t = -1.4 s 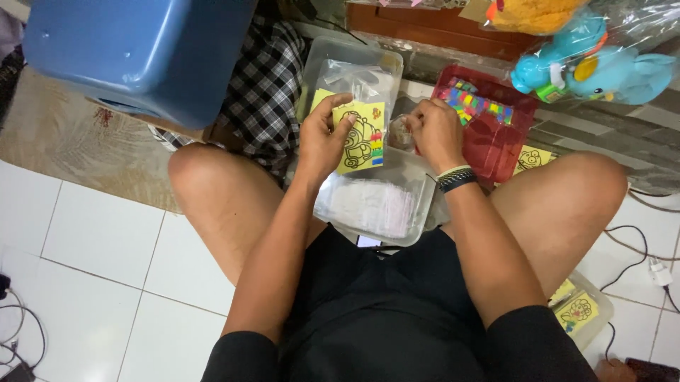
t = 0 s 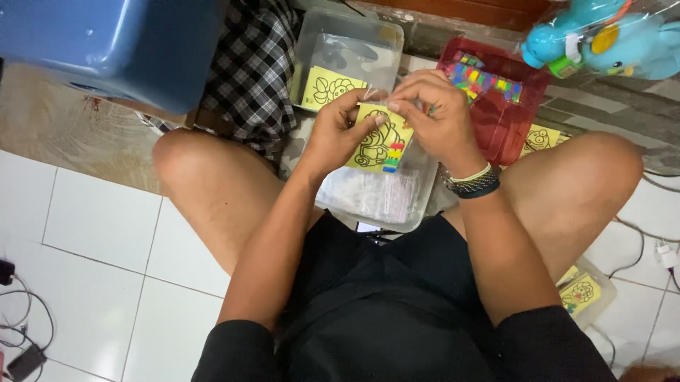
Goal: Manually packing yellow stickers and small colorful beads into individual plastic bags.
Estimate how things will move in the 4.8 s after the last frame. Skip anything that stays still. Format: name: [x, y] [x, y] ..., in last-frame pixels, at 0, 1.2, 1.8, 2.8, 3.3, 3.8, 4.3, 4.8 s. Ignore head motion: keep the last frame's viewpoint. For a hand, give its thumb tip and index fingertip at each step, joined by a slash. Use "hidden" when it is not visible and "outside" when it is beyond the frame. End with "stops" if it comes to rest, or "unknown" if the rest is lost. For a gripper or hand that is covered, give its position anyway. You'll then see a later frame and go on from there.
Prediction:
bagged yellow car sticker with colorful beads: [378, 139] [381, 128] [372, 125] [380, 114] [393, 110] [521, 225] [600, 295] [518, 240]
left hand: [380, 121]/[383, 96] [378, 110]/[383, 83] [365, 105]/[369, 83] [357, 100]/[356, 99] [361, 110]/[360, 110] [365, 156]/[358, 134] [348, 164]/[354, 143] [339, 167]/[338, 151]
right hand: [394, 105]/[395, 104] [415, 79]/[410, 92] [395, 101]/[396, 84] [402, 100]/[404, 91] [416, 99]/[420, 95] unknown

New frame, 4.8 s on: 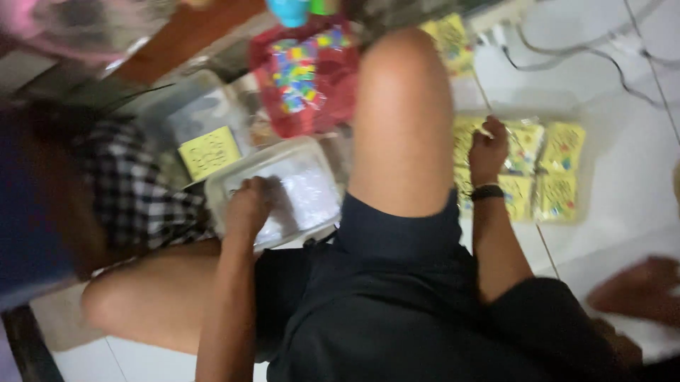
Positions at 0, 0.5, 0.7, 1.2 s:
left hand: [269, 202]/[260, 190] [272, 187]/[275, 187] [275, 190]/[278, 185] [283, 197]/[288, 193]
right hand: [481, 129]/[491, 122] [201, 71]/[192, 62] [191, 151]/[180, 143] [225, 153]/[209, 137]

